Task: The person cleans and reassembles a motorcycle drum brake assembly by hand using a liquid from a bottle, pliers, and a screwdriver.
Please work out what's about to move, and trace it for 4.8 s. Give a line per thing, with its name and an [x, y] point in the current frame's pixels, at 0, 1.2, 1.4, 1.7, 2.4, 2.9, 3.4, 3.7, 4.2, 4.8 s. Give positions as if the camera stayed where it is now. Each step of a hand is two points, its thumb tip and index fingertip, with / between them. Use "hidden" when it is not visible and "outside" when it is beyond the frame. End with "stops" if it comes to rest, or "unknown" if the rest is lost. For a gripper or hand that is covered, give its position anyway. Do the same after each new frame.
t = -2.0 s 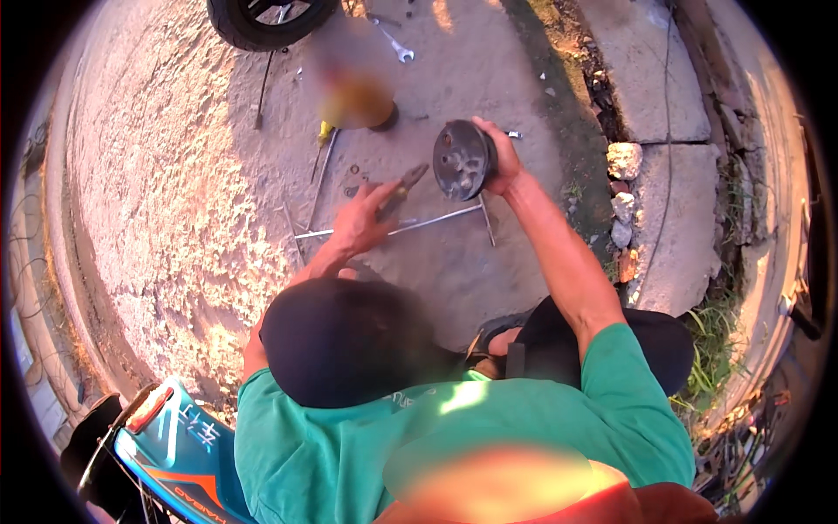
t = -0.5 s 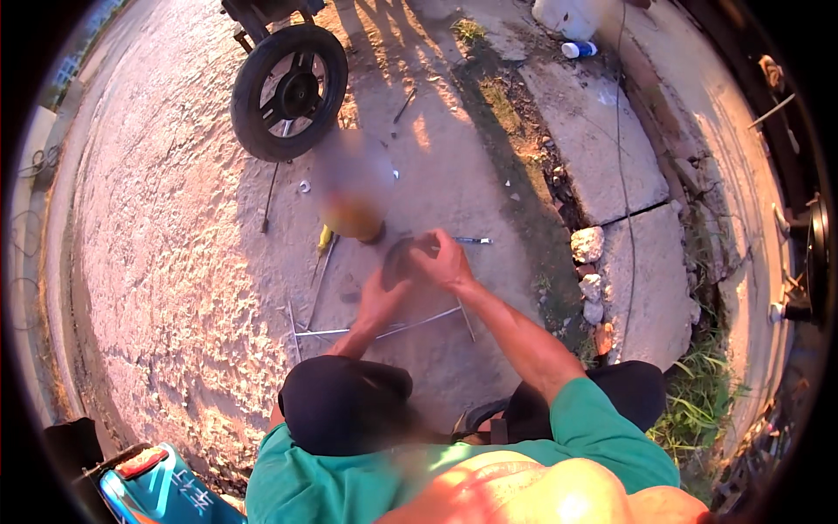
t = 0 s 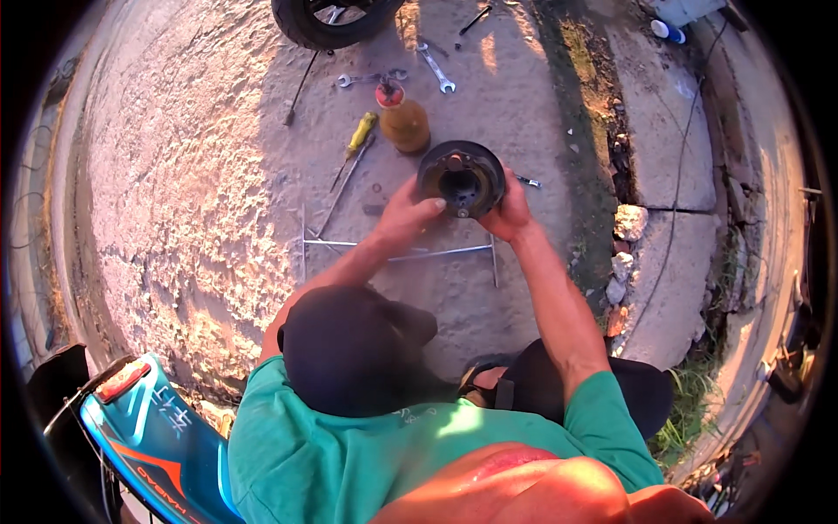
round black drum brake assembly: [461, 179] [460, 175] [472, 158] [495, 157] [498, 159] [489, 163] stops
bottle of amber liquid with red nozzle cap: [403, 121] [403, 121] [403, 121] [390, 118] [347, 139] [346, 145] [349, 146] [350, 143] [341, 146] [335, 147]
left hand: [441, 201]/[445, 173] [398, 172]/[376, 136] [401, 151]/[370, 109] [404, 148]/[389, 108] [298, 172]/[314, 112] [292, 171]/[318, 109] [292, 168]/[320, 109] [292, 170]/[320, 106] [281, 167]/[313, 105] [283, 174]/[306, 110]
right hand: [501, 155]/[464, 154] [506, 171]/[454, 156] [515, 159]/[465, 139] [534, 163]/[488, 135] [531, 177]/[487, 139] [519, 179]/[482, 141] [510, 181]/[479, 146] [521, 183]/[477, 145] [519, 191]/[474, 145] [525, 186]/[475, 141]

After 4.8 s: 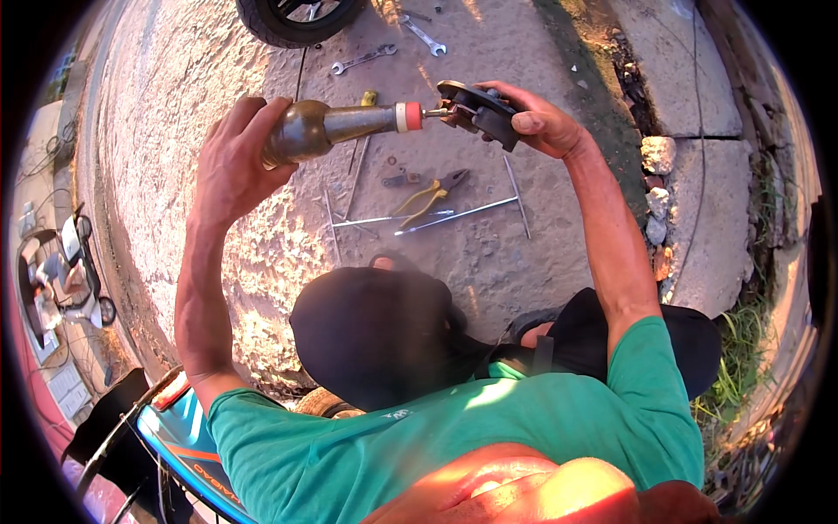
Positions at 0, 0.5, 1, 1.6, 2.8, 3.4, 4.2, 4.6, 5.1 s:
round black drum brake assembly: [479, 114] [480, 88] [489, 100] [516, 130] [497, 120] [492, 121] [494, 121] [499, 120] [484, 96]
bottle of amber liquid with red nozzle cap: [322, 127] [329, 117] [354, 130] [383, 156] [407, 138] [402, 127] [405, 130] [393, 145] [284, 166]
left hand: [287, 164]/[290, 102] [306, 160]/[297, 99] [340, 170]/[328, 115] [372, 184]/[367, 140] [387, 162]/[385, 130] [380, 149]/[384, 116] [384, 153]/[388, 117] [383, 172]/[377, 134] [305, 179]/[283, 161]
right hand: [519, 122]/[467, 93] [518, 66]/[466, 71] [500, 92]/[478, 105] [512, 105]/[510, 122] [496, 100]/[514, 110] [486, 104]/[508, 113] [491, 103]/[510, 113] [501, 101]/[513, 114] [504, 96]/[501, 94]

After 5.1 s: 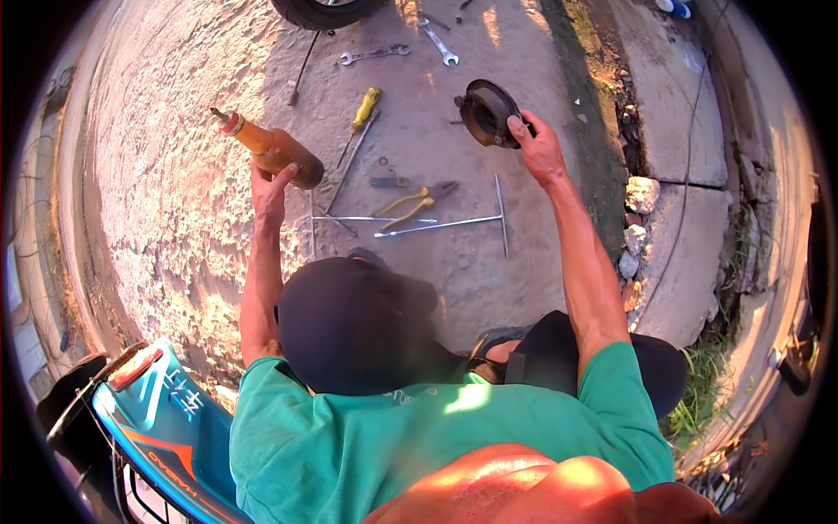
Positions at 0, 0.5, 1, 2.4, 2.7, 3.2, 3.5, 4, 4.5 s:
round black drum brake assembly: [490, 114] [489, 114] [505, 126] [496, 126] [494, 125] [491, 125] [492, 126] [485, 129] [485, 130]
bottle of amber liquid with red nozzle cap: [275, 149] [300, 150] [347, 143] [340, 129] [335, 128] [334, 129] [344, 143] [337, 147] [339, 149]
left hand: [294, 166]/[275, 144] [311, 180]/[289, 144] [320, 177]/[326, 117] [302, 155]/[320, 97] [296, 152]/[313, 96] [298, 154]/[314, 97] [318, 171]/[326, 118] [308, 177]/[318, 122] [310, 177]/[321, 125]
right hand: [511, 117]/[505, 114] [540, 109]/[503, 95] [555, 112]/[520, 103] [539, 113]/[513, 104] [535, 112]/[510, 103] [532, 113]/[508, 105] [534, 111]/[511, 105] [523, 114]/[502, 112] [521, 116]/[503, 114]

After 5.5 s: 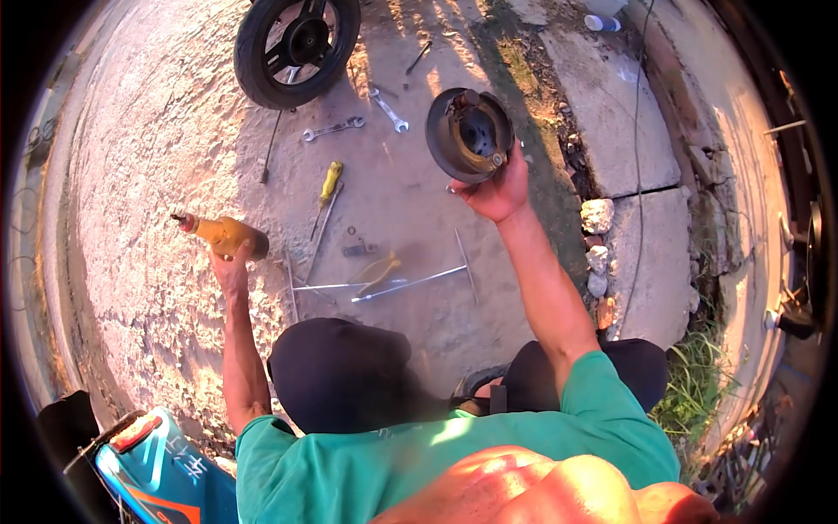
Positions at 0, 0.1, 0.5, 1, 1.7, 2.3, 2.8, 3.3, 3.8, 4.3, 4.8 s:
round black drum brake assembly: [469, 134] [473, 131] [478, 128] [443, 152] [426, 165] [418, 179] [415, 183] [413, 185] [410, 194] [408, 192] [408, 184]
bottle of amber liquid with red nozzle cap: [227, 236] [224, 243] [228, 254] [300, 196] [300, 195] [299, 204] [303, 204] [307, 208] [312, 220] [310, 226] [303, 225]
left hand: [245, 242]/[223, 236] [241, 246]/[219, 241] [242, 255]/[217, 251] [289, 226]/[276, 176] [282, 215]/[277, 167] [274, 219]/[275, 178] [278, 223]/[281, 177] [283, 228]/[283, 188] [292, 240]/[290, 206] [292, 249]/[291, 212] [296, 251]/[286, 212]
right hand: [515, 131]/[468, 122] [517, 129]/[470, 119] [524, 126]/[471, 124] [496, 132]/[438, 151] [473, 142]/[421, 167] [459, 157]/[413, 184] [455, 162]/[411, 188] [450, 159]/[412, 185] [441, 167]/[412, 193] [440, 166]/[412, 193] [445, 162]/[409, 189]

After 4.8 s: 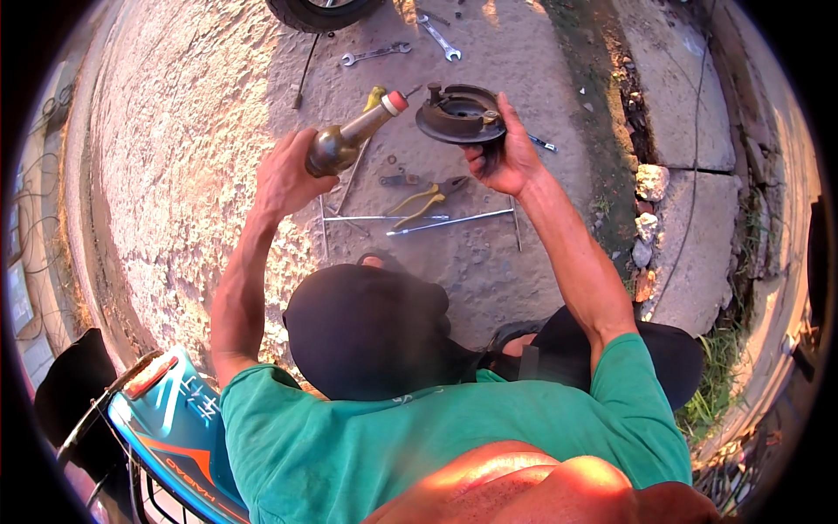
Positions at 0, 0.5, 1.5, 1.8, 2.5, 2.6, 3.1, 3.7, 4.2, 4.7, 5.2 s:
round black drum brake assembly: [461, 113] [467, 106] [462, 106] [448, 107] [447, 106] [456, 104] [471, 99] [466, 117] [463, 127] [468, 132] [467, 138]
bottle of amber liquid with red nozzle cap: [338, 145] [260, 159] [243, 175] stops
yellow-handled pliers: [429, 196] [429, 196] [429, 196] [432, 193] [435, 196] [436, 198] [430, 208] [410, 105] [395, 124] [406, 107] [395, 125]
left hand: [329, 179]/[319, 136] [276, 170]/[255, 154] [332, 195]/[318, 185] [417, 226]/[419, 182] [423, 220]/[425, 188] [424, 223]/[425, 199] [417, 218]/[424, 198] [373, 146]/[390, 92] [373, 150]/[385, 97] [380, 148]/[392, 99] [384, 156]/[390, 104]
right hand: [504, 93]/[462, 118] [524, 91]/[469, 103] [502, 108]/[466, 96] [472, 122]/[456, 95] [465, 128]/[450, 95] [482, 121]/[456, 95] [494, 91]/[466, 81] [487, 100]/[459, 93] [483, 107]/[456, 103] [483, 120]/[464, 116] [475, 133]/[475, 142]

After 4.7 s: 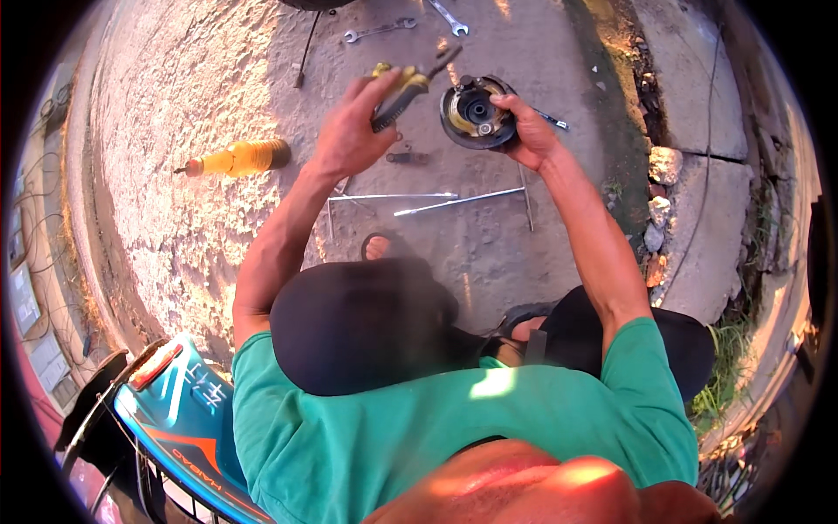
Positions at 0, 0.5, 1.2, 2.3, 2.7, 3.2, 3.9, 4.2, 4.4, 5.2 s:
round black drum brake assembly: [478, 111] [476, 117] [444, 124] [435, 185] [460, 150] [469, 149] [464, 145] [451, 164] [446, 179] [451, 228]
yellow-handled pliers: [412, 84] [401, 102] [395, 93] [406, 134] [396, 130] [457, 139] [412, 139] [401, 154] stops
left hand: [386, 127]/[398, 76] [390, 136]/[396, 82] [413, 132]/[395, 103] [413, 176]/[399, 125] [400, 173]/[391, 138] [434, 168]/[435, 152] [406, 170]/[394, 146] [432, 163]/[418, 131] [425, 180]/[420, 147] [403, 224]/[418, 180]
right hand: [494, 98]/[473, 95] [485, 112]/[485, 122] [459, 141]/[440, 123] [449, 191]/[442, 186] [469, 154]/[470, 171] [473, 147]/[475, 165] [476, 154]/[486, 159] [471, 174]/[472, 161] [465, 199]/[462, 179] [473, 246]/[460, 232]

